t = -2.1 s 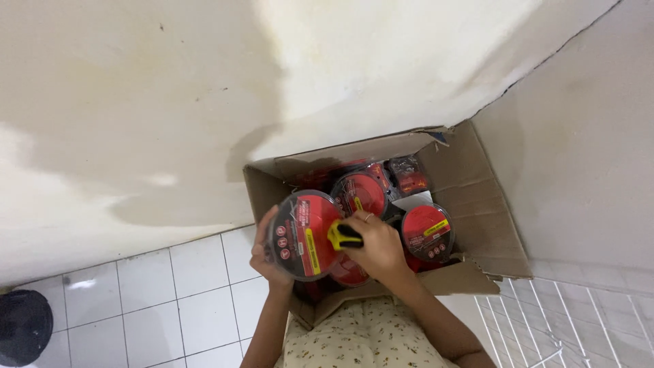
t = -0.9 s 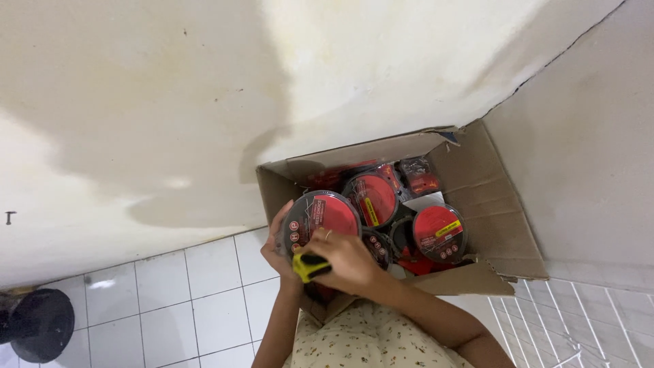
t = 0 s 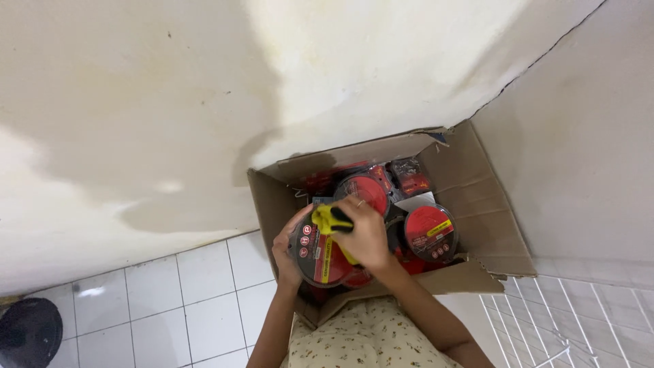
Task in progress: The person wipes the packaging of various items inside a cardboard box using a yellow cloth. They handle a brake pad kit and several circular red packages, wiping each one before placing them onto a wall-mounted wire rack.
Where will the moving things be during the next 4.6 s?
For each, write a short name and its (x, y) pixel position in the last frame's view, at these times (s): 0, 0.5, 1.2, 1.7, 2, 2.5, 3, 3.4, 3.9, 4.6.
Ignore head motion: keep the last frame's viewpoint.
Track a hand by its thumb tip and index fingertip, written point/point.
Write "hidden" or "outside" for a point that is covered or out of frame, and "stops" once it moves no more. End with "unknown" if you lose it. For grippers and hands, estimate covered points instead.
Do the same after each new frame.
round red and black plastic package with clear back: (325, 247) (323, 242) (311, 238) (326, 249) (329, 250) (325, 249) (321, 245) (310, 240) (313, 232) (326, 255)
yellow cloth with black trim: (332, 221) (349, 224) (344, 251) (323, 230) (320, 242) (328, 225) (332, 220) (334, 222) (297, 269) (312, 240)
left hand: (280, 234)/(307, 210) (277, 229)/(303, 206) (258, 237)/(287, 208) (281, 230)/(311, 210) (283, 234)/(311, 214) (282, 232)/(310, 212) (270, 233)/(301, 210) (263, 235)/(286, 207) (261, 235)/(284, 205) (278, 237)/(305, 216)
right hand: (331, 231)/(332, 207) (350, 230)/(344, 204) (345, 263)/(339, 242) (325, 242)/(323, 213) (324, 256)/(318, 227) (330, 236)/(330, 210) (337, 237)/(337, 207) (336, 235)/(336, 210) (304, 287)/(292, 255) (320, 260)/(311, 230)

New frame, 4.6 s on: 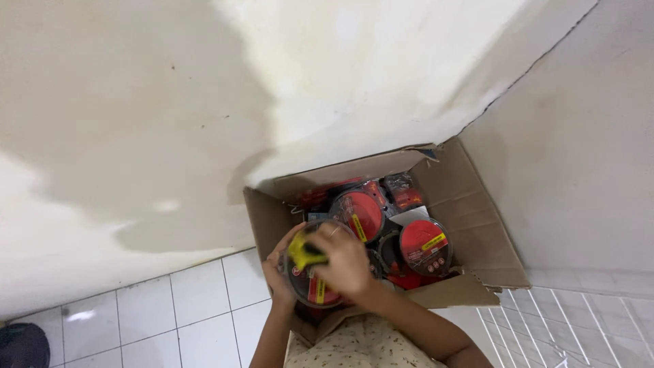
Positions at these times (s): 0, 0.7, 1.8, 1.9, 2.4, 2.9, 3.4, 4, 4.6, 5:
round red and black plastic package with clear back: (321, 265) (324, 259) (315, 251) (315, 251) (314, 250) (317, 252) (310, 252) (310, 255) (327, 240) (312, 249)
yellow cloth with black trim: (306, 250) (335, 243) (316, 229) (313, 231) (323, 266) (306, 272) (336, 241) (334, 265) (370, 275) (350, 293)
left hand: (273, 248)/(300, 227) (278, 251)/(297, 232) (270, 243)/(290, 220) (270, 243)/(292, 219) (265, 242)/(290, 217) (270, 242)/(294, 220) (259, 248)/(286, 224) (262, 250)/(287, 226) (272, 242)/(284, 205) (268, 244)/(297, 225)
right hand: (315, 270)/(305, 241) (334, 258)/(330, 240) (316, 245)/(309, 222) (312, 246)/(308, 221) (328, 293)/(310, 277) (311, 297)/(292, 272) (338, 252)/(329, 227) (333, 284)/(321, 259) (349, 269)/(363, 231) (339, 278)/(332, 265)

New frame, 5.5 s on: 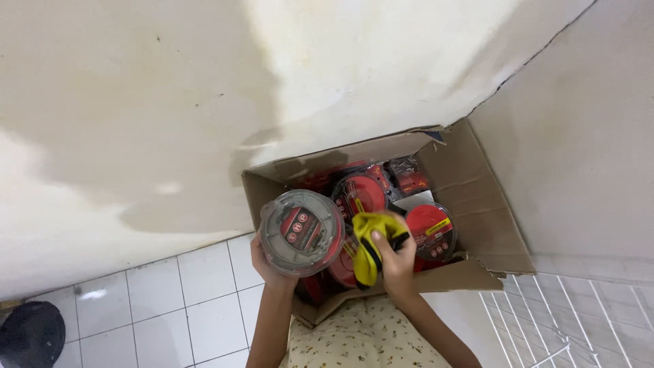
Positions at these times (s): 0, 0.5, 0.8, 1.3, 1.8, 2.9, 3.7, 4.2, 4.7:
round red and black plastic package with clear back: (301, 232) (306, 232) (304, 229) (311, 237) (303, 241) (305, 224) (306, 215) (296, 216) (303, 224)
yellow cloth with black trim: (375, 243) (356, 247) (351, 255) (359, 252) (358, 255) (348, 247) (322, 256) (314, 254) (314, 283)
left hand: (261, 232)/(279, 210) (262, 231)/(274, 198) (265, 229)/(267, 199) (270, 238)/(279, 203) (265, 237)/(281, 205) (273, 237)/(266, 207) (281, 233)/(264, 215) (271, 245)/(255, 221) (265, 241)/(255, 218)
right hand: (370, 239)/(371, 221) (355, 239)/(356, 217) (342, 254)/(348, 238) (355, 250)/(356, 234) (350, 258)/(350, 242) (340, 250)/(343, 235) (314, 260)/(316, 247) (307, 260)/(307, 240) (306, 293)/(303, 267)

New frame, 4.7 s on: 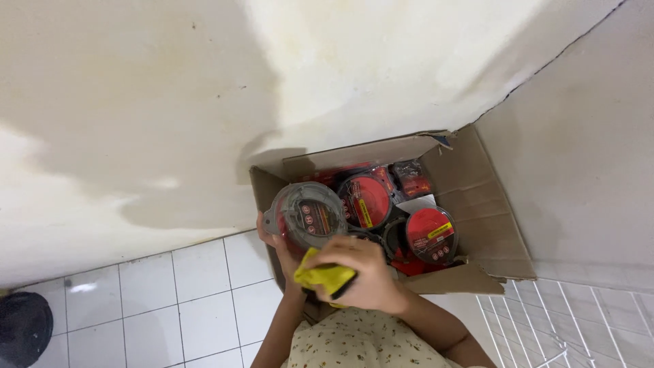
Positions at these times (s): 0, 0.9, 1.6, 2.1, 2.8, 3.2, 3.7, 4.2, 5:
round red and black plastic package with clear back: (309, 220) (322, 230) (337, 249) (339, 250) (338, 248) (329, 246) (305, 227) (302, 214) (296, 216)
yellow cloth with black trim: (324, 276) (334, 255) (352, 219) (338, 228) (337, 224) (363, 219) (349, 250) (306, 272) (372, 245)
left hand: (271, 237)/(261, 214) (295, 232)/(284, 206) (326, 238)/(325, 207) (331, 242)/(330, 212) (327, 239)/(326, 210) (304, 249)/(303, 210) (266, 239)/(265, 206) (253, 248)/(260, 210) (258, 243)/(255, 210)
right hand: (316, 286)/(313, 259) (324, 250)/(332, 233) (351, 217)/(349, 196) (332, 219)/(339, 219) (320, 230)/(328, 221) (357, 192)/(353, 202) (355, 241)/(357, 227) (302, 276)/(299, 265) (403, 202)/(341, 202)

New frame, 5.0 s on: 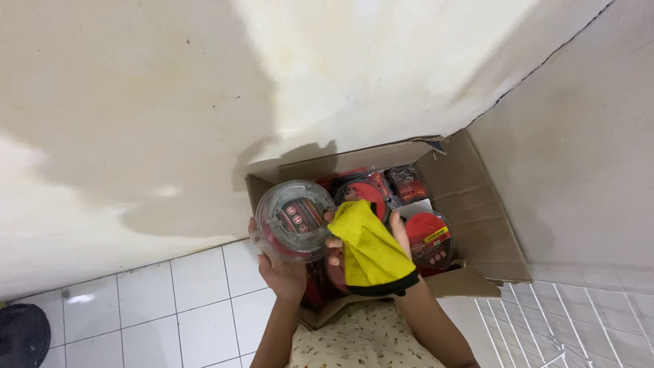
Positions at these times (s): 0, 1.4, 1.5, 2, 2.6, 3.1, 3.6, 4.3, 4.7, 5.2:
round red and black plastic package with clear back: (295, 221) (327, 239) (329, 242) (339, 258) (338, 256) (335, 253) (309, 229) (306, 218) (303, 230) (315, 230)
yellow cloth with black trim: (372, 248) (315, 238) (310, 250) (330, 240) (334, 218) (353, 215) (349, 249) (306, 251) (321, 230) (330, 226)
left hand: (258, 249)/(255, 216) (283, 232)/(297, 209) (291, 233)/(304, 209) (308, 237)/(322, 230) (297, 235)/(322, 226) (306, 229)/(321, 214) (260, 238)/(270, 212) (274, 252)/(267, 225) (257, 245)/(263, 224) (273, 241)/(281, 218)
right hand: (401, 205)/(340, 206) (316, 239)/(317, 210) (301, 258)/(304, 239) (313, 240)/(319, 233) (322, 215)/(335, 213) (342, 203)/(351, 203) (357, 241)/(363, 225) (298, 262)/(300, 250) (324, 248)/(322, 219) (333, 241)/(334, 213)

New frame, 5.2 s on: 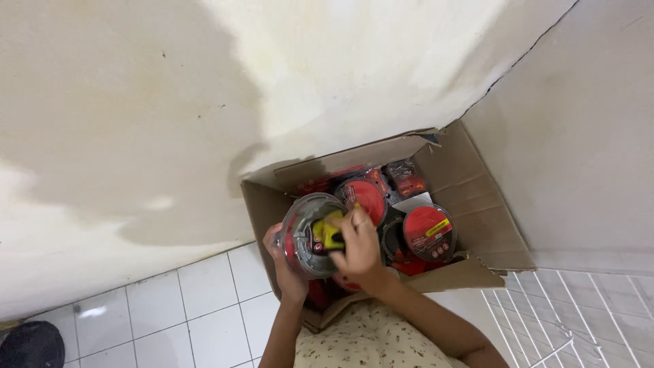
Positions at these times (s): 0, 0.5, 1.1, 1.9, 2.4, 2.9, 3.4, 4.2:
round red and black plastic package with clear back: (315, 235) (329, 252) (335, 267) (294, 221) (304, 217) (306, 221) (317, 245) (318, 225)
yellow cloth with black trim: (329, 231) (342, 215) (323, 240) (337, 255) (303, 259) (293, 242) (321, 222) (329, 270)
left hand: (273, 248)/(281, 225) (296, 248)/(305, 225) (300, 249)/(309, 229) (256, 258)/(245, 235) (274, 274)/(274, 237) (303, 260)/(281, 247) (274, 255)/(282, 238) (278, 241)/(287, 212)
right hand: (332, 246)/(332, 218) (326, 209)/(338, 198) (311, 228)/(323, 223) (343, 246)/(351, 234) (297, 275)/(295, 259) (282, 249)/(281, 228) (321, 225)/(324, 205) (326, 267)/(332, 251)

